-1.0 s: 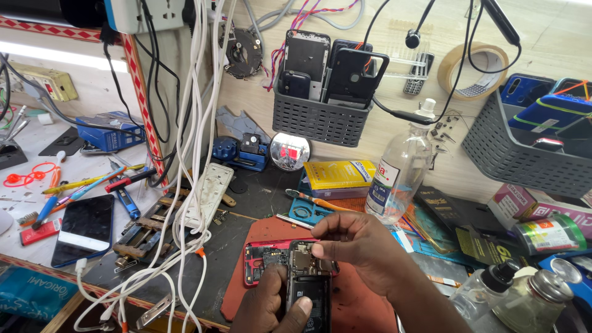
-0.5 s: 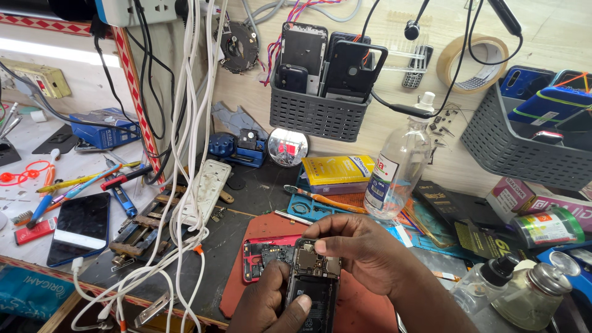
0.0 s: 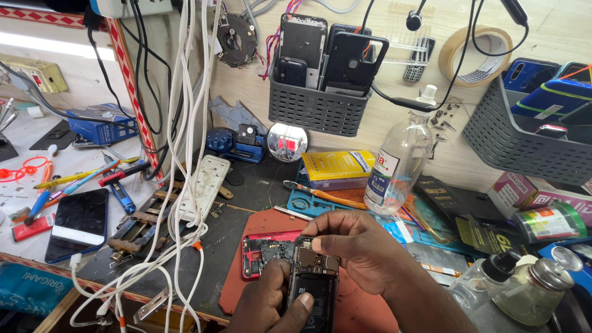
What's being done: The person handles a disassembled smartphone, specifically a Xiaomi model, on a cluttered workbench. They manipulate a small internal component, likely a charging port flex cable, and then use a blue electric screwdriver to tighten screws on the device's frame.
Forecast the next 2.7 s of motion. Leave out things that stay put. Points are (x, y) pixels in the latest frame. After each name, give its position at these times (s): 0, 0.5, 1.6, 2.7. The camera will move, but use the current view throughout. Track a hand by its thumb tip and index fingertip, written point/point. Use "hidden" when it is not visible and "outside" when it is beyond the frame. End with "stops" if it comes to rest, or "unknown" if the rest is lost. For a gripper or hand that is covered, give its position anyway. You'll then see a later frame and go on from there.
disassembled Xiaomi smartphone: (314, 285) (228, 277) (287, 273) (293, 282)
small black motherboard cover: (278, 251) (278, 251) (326, 203) (296, 245)
left hand: (304, 296)/(303, 282) (213, 273)/(219, 252) (280, 271)/(280, 239) (286, 283)/(288, 243)
right hand: (317, 244)/(307, 236) (308, 242)/(310, 226) (341, 211)/(333, 194) (301, 239)/(300, 230)

